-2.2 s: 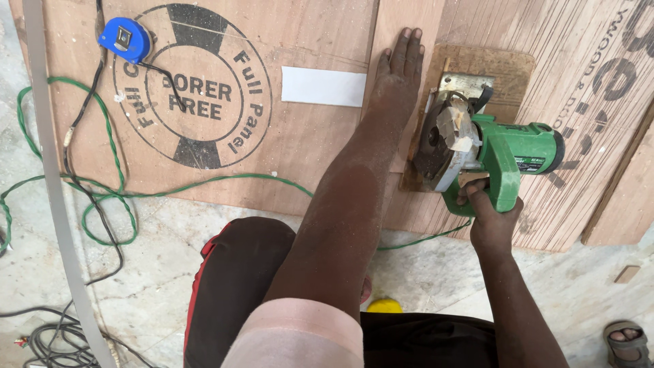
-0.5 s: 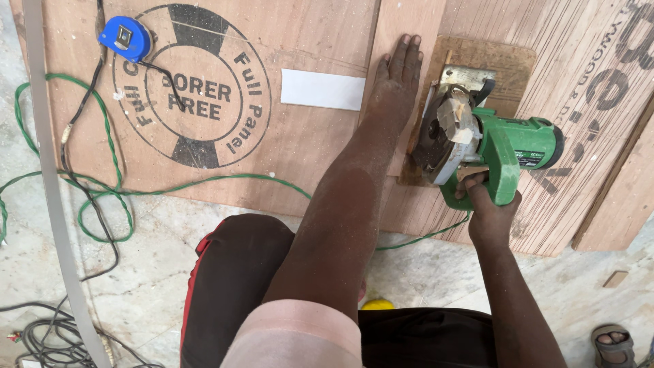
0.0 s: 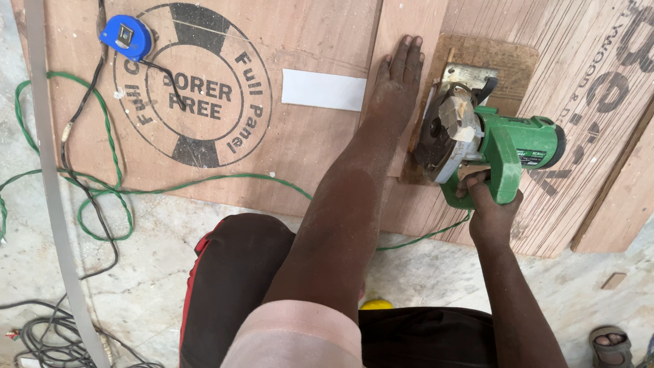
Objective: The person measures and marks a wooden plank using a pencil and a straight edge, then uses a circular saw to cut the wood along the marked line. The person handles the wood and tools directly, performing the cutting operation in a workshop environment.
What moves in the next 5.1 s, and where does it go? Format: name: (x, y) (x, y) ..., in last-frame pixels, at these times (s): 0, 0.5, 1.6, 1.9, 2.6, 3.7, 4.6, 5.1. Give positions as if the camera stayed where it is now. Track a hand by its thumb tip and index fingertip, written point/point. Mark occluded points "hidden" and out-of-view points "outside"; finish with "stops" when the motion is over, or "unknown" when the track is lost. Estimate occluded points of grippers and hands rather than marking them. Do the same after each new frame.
green circular saw with wooden base plate: (484, 132) (484, 130) (490, 118) (489, 113) (490, 97) (480, 77) (486, 73) (482, 80)
left hand: (394, 92)/(421, 51) (396, 91)/(421, 50) (399, 86)/(421, 46) (394, 84)/(418, 43) (387, 81)/(412, 35) (380, 69)/(398, 20) (382, 67)/(401, 20) (380, 72)/(404, 24)
right hand: (472, 181)/(473, 177) (472, 178)/(474, 172) (479, 168)/(482, 163) (478, 163)/(481, 158) (482, 150)/(483, 144) (477, 130)/(479, 123) (482, 126)/(482, 122) (475, 134)/(476, 128)

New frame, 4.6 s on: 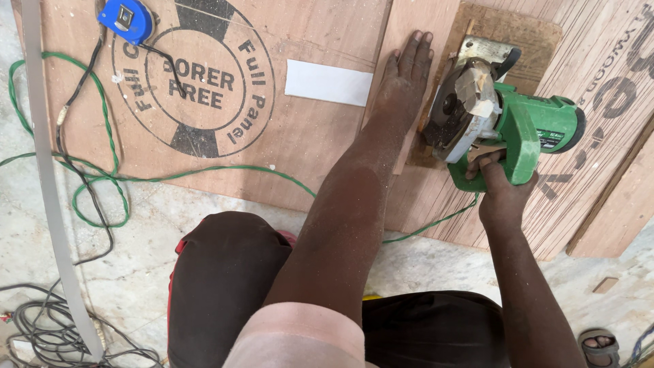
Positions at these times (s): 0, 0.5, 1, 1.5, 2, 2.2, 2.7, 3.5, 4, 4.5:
green circular saw with wooden base plate: (500, 111) (495, 117) (490, 111) (471, 115) (452, 118) (447, 119) (443, 121) (446, 124) (449, 123) (458, 122)
left hand: (404, 85)/(432, 46) (400, 90)/(434, 51) (402, 84)/(429, 47) (371, 79)/(400, 44) (363, 73)/(394, 33) (367, 72)/(394, 30) (370, 69)/(400, 29) (370, 75)/(407, 33) (375, 70)/(413, 32) (375, 73)/(421, 31)
right hand: (485, 160)/(486, 157) (477, 166)/(479, 160) (473, 158)/(477, 153) (462, 160)/(466, 149) (440, 166)/(443, 152) (433, 168)/(437, 152) (429, 173)/(433, 153) (430, 177)/(431, 168) (430, 177)/(429, 173) (439, 176)/(439, 170)

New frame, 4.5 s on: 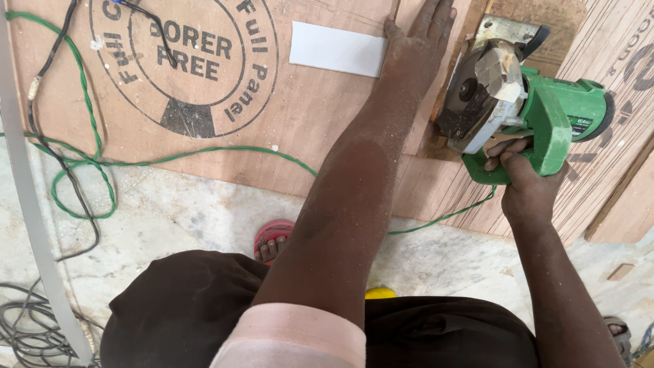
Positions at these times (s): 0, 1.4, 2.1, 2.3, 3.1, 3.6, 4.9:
green circular saw with wooden base plate: (521, 98) (525, 96) (521, 94) (518, 94) (521, 85) (520, 82) (525, 74)
left hand: (405, 62)/(451, 9) (414, 56)/outside (410, 54)/outside (416, 41)/outside (408, 48)/outside stops
right hand: (507, 158)/(506, 152) (515, 150)/(511, 146) (508, 150)/(505, 148) (508, 149)/(506, 147) (510, 140)/(509, 136) (510, 138)/(509, 132) (514, 129)/(514, 124)

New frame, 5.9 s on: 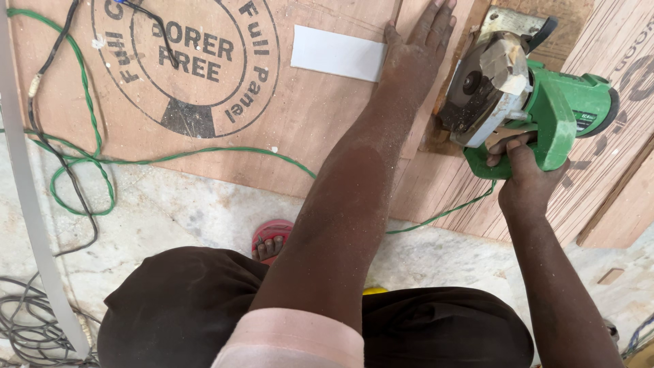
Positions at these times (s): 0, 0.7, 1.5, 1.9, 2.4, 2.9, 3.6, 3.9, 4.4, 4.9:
green circular saw with wooden base plate: (525, 91) (523, 83) (519, 75) (511, 90) (504, 103) (512, 102) (517, 90) (516, 91) (524, 80) (532, 66)
left hand: (406, 70)/(452, 15) (402, 62)/(448, 11) (407, 56)/outside (408, 58)/(443, 0) unknown
right hand: (512, 144)/(513, 139) (512, 136)/(512, 133) (508, 129)/(510, 123) (500, 143)/(501, 139) (492, 155)/(494, 150) (498, 153)/(503, 147) (504, 141)/(508, 135) (505, 140)/(508, 135) (513, 129)/(519, 123) (527, 108)/(527, 103)

